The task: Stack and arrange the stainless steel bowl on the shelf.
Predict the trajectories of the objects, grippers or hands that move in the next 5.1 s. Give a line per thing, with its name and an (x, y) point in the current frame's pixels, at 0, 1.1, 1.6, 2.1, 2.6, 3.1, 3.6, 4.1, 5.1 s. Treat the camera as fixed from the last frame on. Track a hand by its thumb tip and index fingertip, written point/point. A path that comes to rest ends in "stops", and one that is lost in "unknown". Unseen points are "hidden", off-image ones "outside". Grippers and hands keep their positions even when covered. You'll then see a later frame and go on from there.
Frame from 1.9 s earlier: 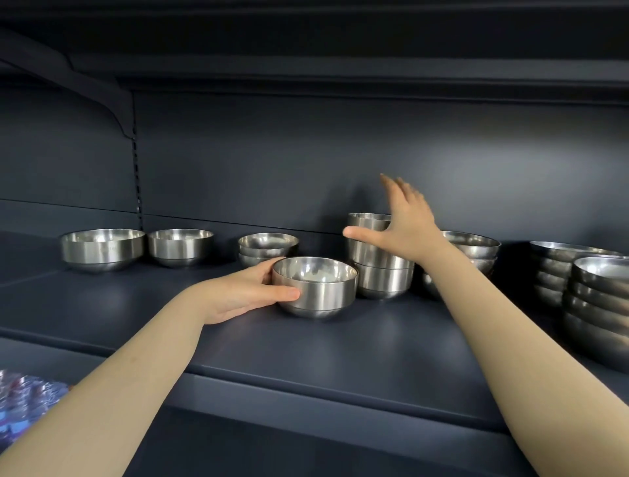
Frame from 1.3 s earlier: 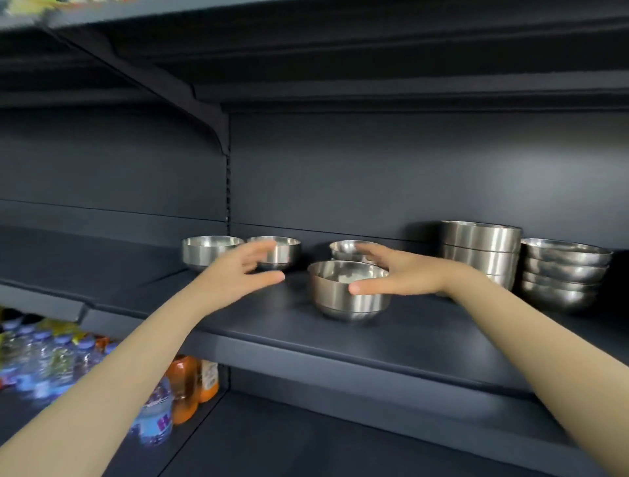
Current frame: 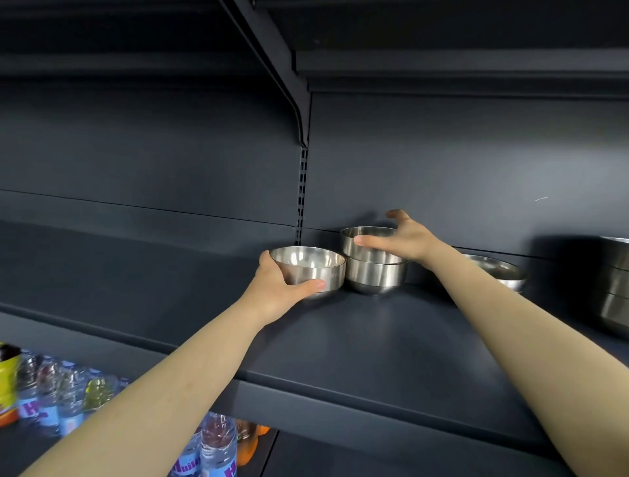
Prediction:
stainless steel bowl: (309, 270) (331, 210) (372, 210) (378, 223) (381, 226) (381, 226) (403, 227) (403, 227) hidden
left hand: (321, 278)/(265, 246) (343, 208)/(290, 201) (379, 211)/(335, 191) (381, 222)/(343, 196) (384, 234)/(357, 208) (383, 234)/(352, 207) (420, 227)/(390, 162) outside unknown
right hand: (357, 236)/(386, 211) (376, 272)/(397, 257) (373, 280)/(391, 261) (373, 283)/(389, 265) (380, 289)/(395, 270) (384, 290)/(392, 271) (493, 256)/(508, 209) outside unknown

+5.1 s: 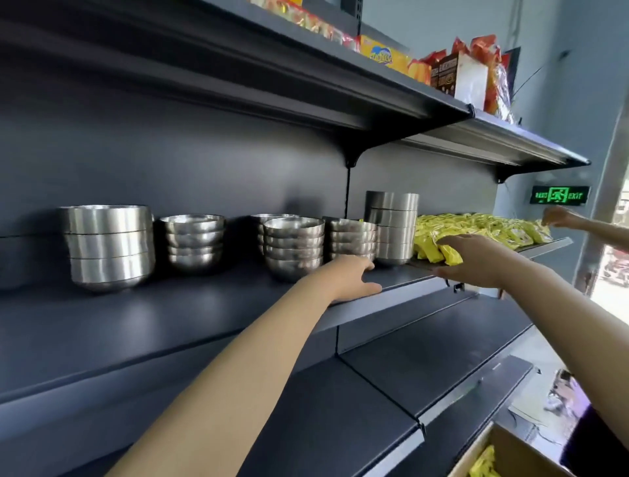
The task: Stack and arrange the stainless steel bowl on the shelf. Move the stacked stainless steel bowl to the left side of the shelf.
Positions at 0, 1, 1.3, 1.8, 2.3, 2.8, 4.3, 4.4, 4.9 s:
stack of four steel bowls: (391, 227) (394, 226) (398, 228) (403, 228) (405, 228) (417, 220) hidden hidden hidden
left hand: (382, 286)/(373, 262) (404, 257)/(377, 250) (406, 253)/(376, 248) (412, 260)/(379, 251) (414, 265)/(383, 253) (435, 271)/(395, 246) unknown
right hand: (431, 271)/(436, 239) (406, 208)/(408, 201) (411, 210)/(409, 203) (415, 212)/(410, 202) (425, 211)/(407, 205) (447, 200)/(426, 185) unknown

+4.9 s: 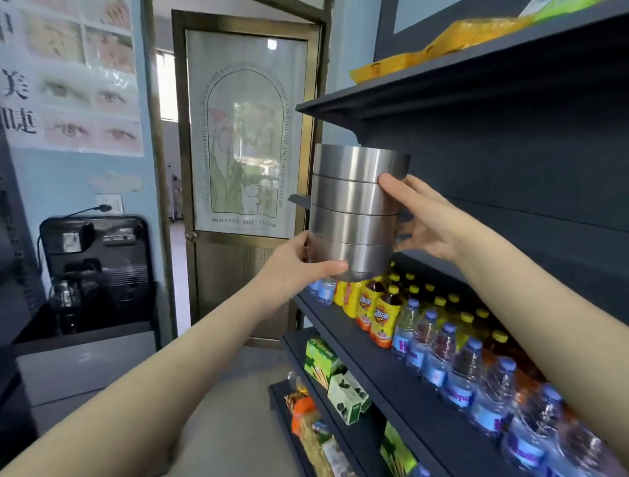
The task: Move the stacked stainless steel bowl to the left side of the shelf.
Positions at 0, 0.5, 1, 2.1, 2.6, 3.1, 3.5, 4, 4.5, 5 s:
stack of four steel bowls: (357, 211) (336, 185) (345, 171) (353, 178) (359, 180) stops
left hand: (345, 267)/(335, 246) (324, 219)/(326, 204) (334, 194)/(339, 183) (341, 194)/(349, 190) (345, 194)/(354, 187) (339, 193)/(341, 190) (366, 188)/(376, 185) (426, 232)/(468, 230) outside unknown
right hand: (376, 181)/(376, 186) (338, 163)/(350, 168) (343, 156)/(354, 155) (349, 166)/(366, 168) (359, 175)/(373, 170) (358, 183)/(376, 175) (379, 188)/(402, 179) (432, 252)/(510, 235) unknown

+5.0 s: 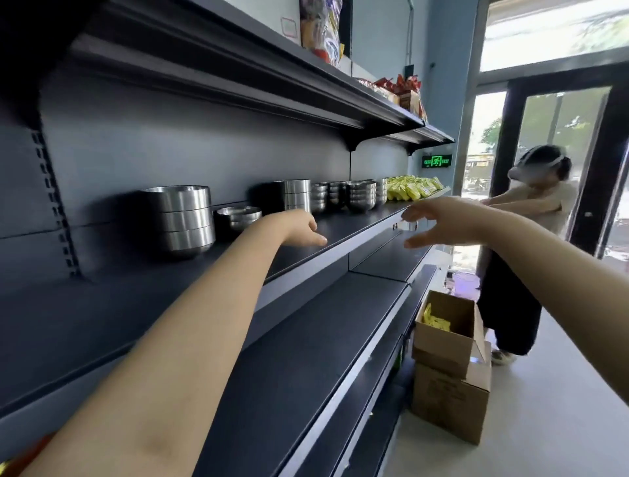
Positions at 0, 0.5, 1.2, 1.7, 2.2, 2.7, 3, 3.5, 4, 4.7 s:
stack of three steel bowls: (294, 197) (294, 197) (294, 197) (297, 200) (303, 203) (304, 203) (305, 202) (342, 195) (460, 340) hidden
left hand: (327, 241)/(315, 228) (327, 217)/(309, 214) (309, 204)/(273, 203) (308, 210)/(287, 209) (314, 214)/(289, 210) (306, 227)/(292, 216) (316, 222)/(298, 216) (360, 220)/(333, 209) (519, 377)/(495, 407) unknown
right hand: (403, 246)/(399, 217) (377, 214)/(369, 200) (337, 206)/(330, 195) (314, 186)/(310, 179) (319, 187)/(309, 181) (328, 185)/(314, 183) (326, 185)/(309, 184) (370, 175)/(349, 179) (486, 268)/(413, 279) unknown

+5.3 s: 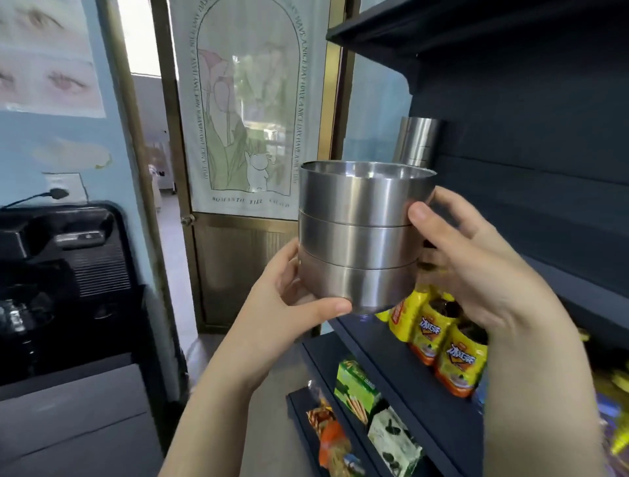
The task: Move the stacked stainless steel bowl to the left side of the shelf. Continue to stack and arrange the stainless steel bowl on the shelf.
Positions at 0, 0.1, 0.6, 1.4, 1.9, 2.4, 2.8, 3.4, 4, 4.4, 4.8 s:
stack of three steel bowls: (363, 236) (350, 211) (400, 149) (431, 161) (451, 162) (456, 163) stops
left hand: (347, 313)/(324, 239) (332, 275)/(324, 220) (385, 191)/(384, 164) (406, 179)/(423, 163) (432, 176)/(446, 166) (428, 173)/(452, 164) (427, 182)/(434, 179) (527, 181)/(544, 182) unknown
right hand: (418, 216)/(402, 190) (386, 192)/(387, 173) (408, 125)/(427, 119) (430, 145)/(454, 144) (455, 152)/(465, 150) (460, 158)/(477, 153) (453, 170)/(479, 165) (601, 189)/outside unknown

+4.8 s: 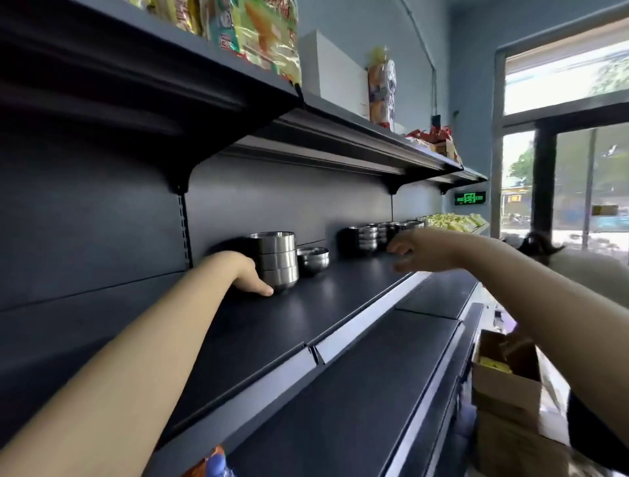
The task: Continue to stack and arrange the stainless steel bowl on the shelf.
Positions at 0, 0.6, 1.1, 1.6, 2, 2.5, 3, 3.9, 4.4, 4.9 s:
stainless steel bowl: (273, 261) (273, 261) (273, 261) (276, 263) (275, 263) (275, 263) (274, 264) outside hidden hidden
stainless steel bowl: (271, 243) (271, 243) (271, 243) (274, 243) (273, 243) (273, 244) (271, 244) outside hidden hidden
stainless steel bowl: (277, 279) (277, 279) (277, 279) (279, 281) (279, 281) (278, 281) (277, 281) outside hidden hidden
left hand: (273, 287)/(248, 274) (283, 279)/(240, 276) (284, 275)/(265, 271) (283, 277)/(261, 274) (285, 275)/(258, 274) (282, 277)/(263, 274) (282, 281)/(256, 276) outside unknown
right hand: (390, 270)/(387, 252) (297, 243)/(297, 227) (291, 248)/(280, 242) (293, 247)/(284, 241) (293, 246)/(283, 240) (292, 250)/(284, 242) (299, 241)/(283, 237) (57, 285)/(21, 266) unknown

